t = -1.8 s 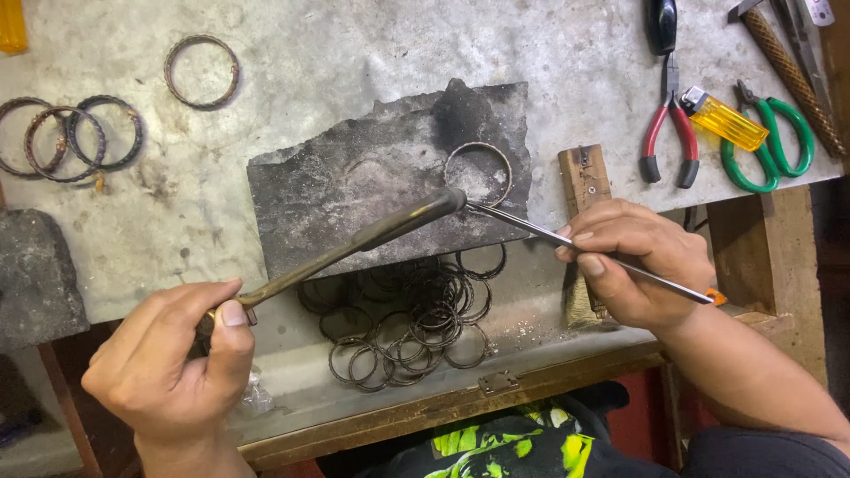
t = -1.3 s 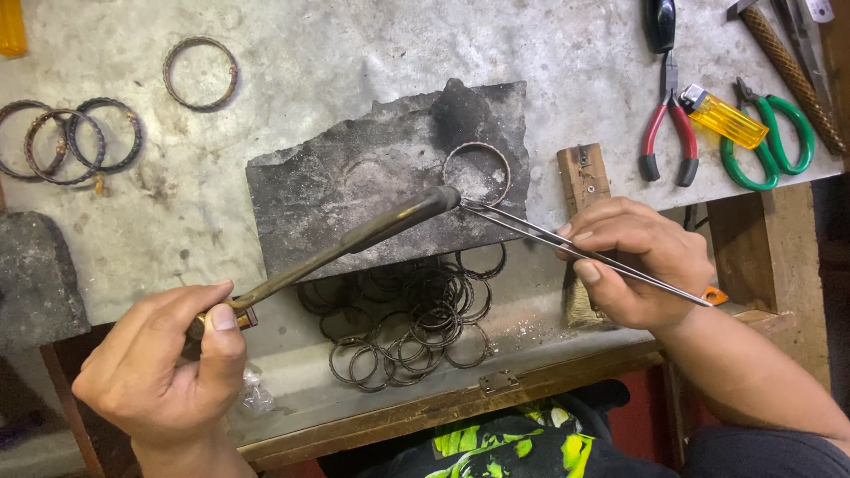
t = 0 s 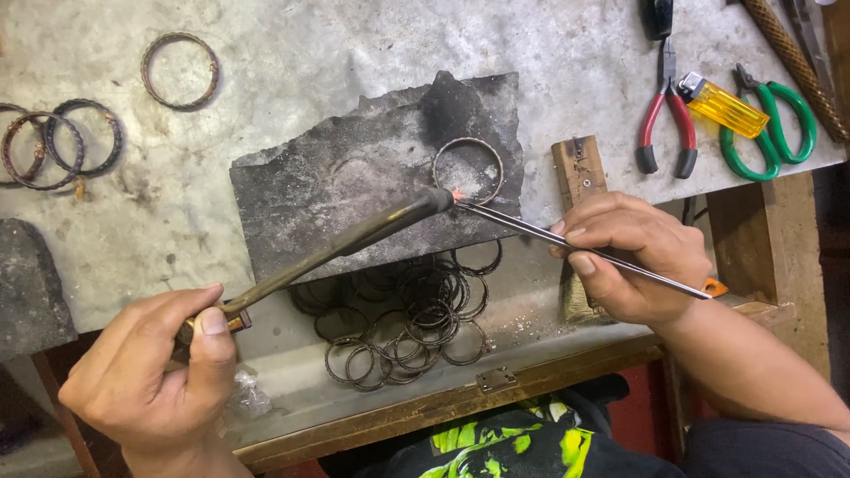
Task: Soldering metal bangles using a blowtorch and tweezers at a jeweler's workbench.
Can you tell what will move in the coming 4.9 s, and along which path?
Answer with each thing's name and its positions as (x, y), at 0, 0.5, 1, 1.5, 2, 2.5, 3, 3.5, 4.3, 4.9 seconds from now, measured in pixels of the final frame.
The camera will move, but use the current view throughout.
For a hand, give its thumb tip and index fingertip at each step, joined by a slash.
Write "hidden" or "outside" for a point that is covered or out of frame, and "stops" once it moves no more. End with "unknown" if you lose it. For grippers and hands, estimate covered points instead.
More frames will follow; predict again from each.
brass blowtorch: (308, 260) (306, 259) (308, 258) (308, 258) (307, 258) (245, 232) (109, 223) (62, 210) (2, 207) (280, 249)
long steel tweezers: (584, 250) (584, 251) (583, 250) (583, 251) (582, 251) (589, 239) (613, 259) (595, 268) (388, 27) (617, 219)
twisted metal bangle: (467, 171) (467, 171) (467, 171) (467, 171) (467, 171) (467, 171) (444, 244) hidden hidden hidden
twisted metal bangle: (181, 70) (181, 70) (181, 70) (181, 70) (181, 70) (181, 70) (181, 70) (181, 70) (280, 74) (452, 176)
left hand: (208, 305)/(214, 289) (204, 307)/(209, 286) (209, 305)/(213, 284) (215, 305)/(218, 286) (212, 303)/(216, 285) (158, 302)/(166, 279) (59, 316)/(83, 292) (23, 313)/(49, 282) outside/(11, 288) (182, 299)/(195, 283)
right hand: (574, 251)/(571, 241) (575, 254)/(572, 241) (576, 254)/(571, 241) (577, 253)/(570, 241) (574, 259)/(573, 242) (583, 243)/(576, 226) (598, 258)/(590, 242) (549, 265)/(541, 252) (362, 25)/(372, 29) (599, 219)/(603, 202)

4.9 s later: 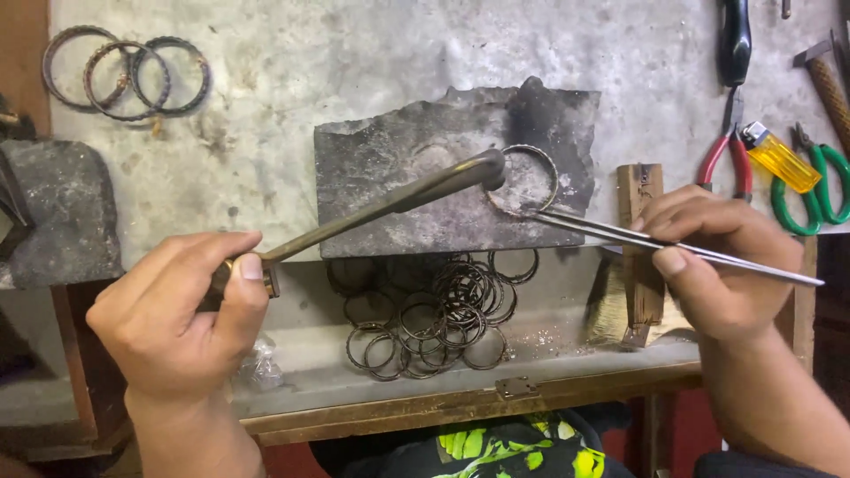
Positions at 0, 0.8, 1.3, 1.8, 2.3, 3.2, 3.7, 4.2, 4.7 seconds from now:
brass blowtorch: (348, 222) (367, 246) (363, 245) (362, 243) (363, 240) (367, 240) stops
long steel tweezers: (677, 248) (656, 251) (652, 248) stops
left hand: (253, 254)/(258, 241) (266, 263)/(268, 247) (260, 261)/(265, 247) (262, 260)/(263, 245) (264, 260)/(266, 244) (273, 258)/(275, 245) stops
right hand: (660, 245)/(664, 229) (641, 253)/(645, 241) stops

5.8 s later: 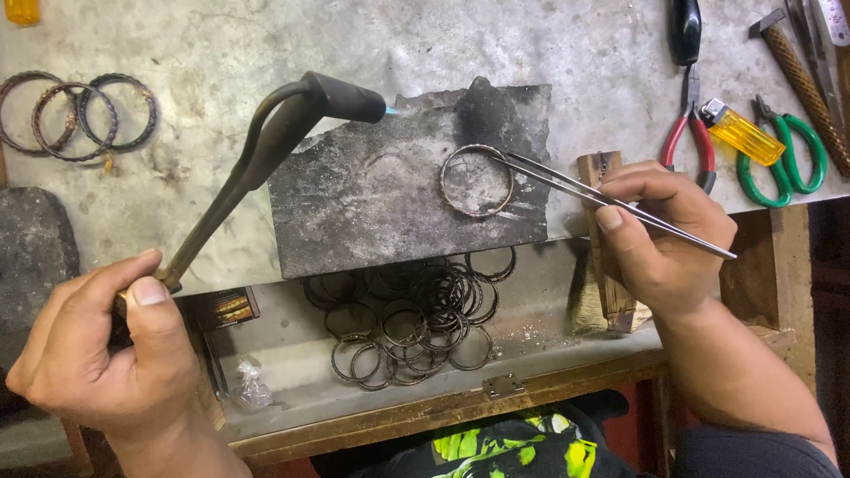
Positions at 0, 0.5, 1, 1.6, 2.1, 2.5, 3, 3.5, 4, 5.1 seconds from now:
brass blowtorch: (226, 202) (322, 232) (279, 221) (259, 217) (320, 227) (344, 226) (325, 223) (332, 217) (344, 224) (338, 238)
long steel tweezers: (616, 206) (600, 270) (625, 223) (556, 329) (634, 207) (632, 200) (657, 163) (645, 146) (628, 153) (596, 247)
twisted metal bangle: (477, 181) (480, 177) (480, 182) (462, 203) stops
left hand: (140, 275)/(153, 257) (226, 268)/(235, 264) (195, 271)/(201, 257) (171, 279)/(178, 257) (229, 274)/(231, 258) (259, 267)/(256, 253) (225, 276)/(232, 257) (239, 266)/(242, 252) (265, 265)/(267, 254) (243, 278)/(244, 262)
right hand: (606, 206)/(611, 195) (584, 267)/(597, 255) (601, 214)/(612, 203) (543, 332)/(549, 313) (632, 201)/(629, 192) (626, 193)/(623, 183) (613, 154)/(620, 149) (597, 140)/(598, 144) (611, 158)/(611, 144) (574, 246)/(589, 233)

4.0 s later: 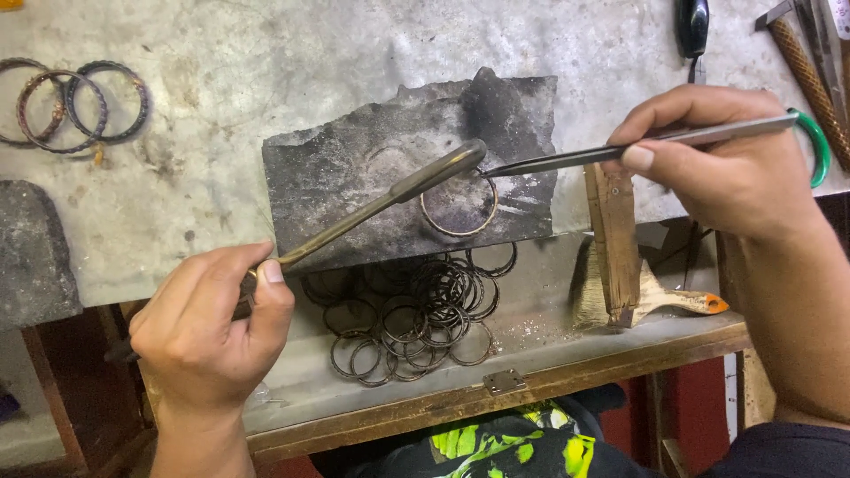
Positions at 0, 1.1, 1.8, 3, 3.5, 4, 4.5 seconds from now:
long steel tweezers: (637, 147) (605, 244) stops
left hand: (267, 262)/(269, 251) (245, 276)/(245, 260) (236, 276)/(236, 251) (247, 274)/(244, 248) stops
right hand: (621, 153)/(620, 139) (582, 243)/(598, 230) stops

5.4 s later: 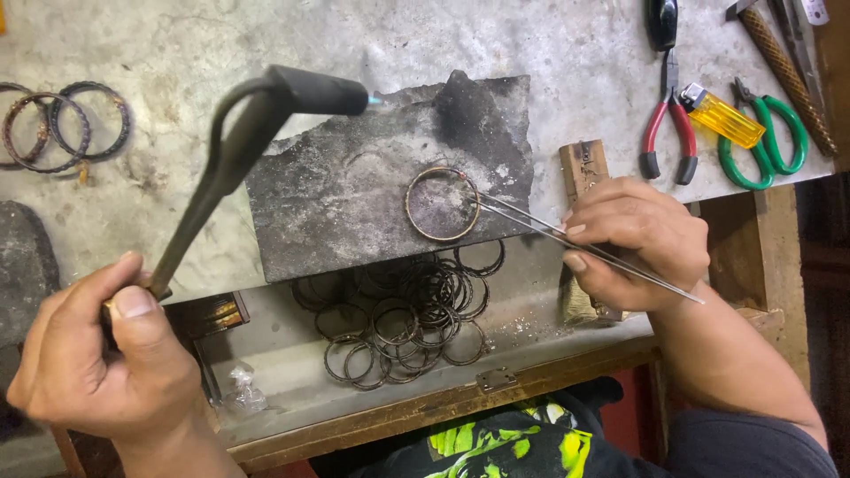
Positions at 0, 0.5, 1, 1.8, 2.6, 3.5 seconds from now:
brass blowtorch: (199, 210) (150, 204) (105, 191) outside (151, 120) (151, 120)
long steel tweezers: (591, 250) (584, 295) (645, 203) (589, 107) (579, 94) (579, 94)
twisted metal bangle: (442, 203) (430, 275) (426, 300) stops
left hand: (125, 291)/(133, 258) (89, 291)/(106, 257) (67, 295)/(59, 239) outside (119, 226)/(66, 194) (135, 215)/(104, 181)
right hand: (569, 250)/(578, 234) (562, 299)/(555, 288) (634, 193)/(645, 189) (599, 157)/(601, 126) (607, 145)/(609, 127) (610, 140)/(596, 127)

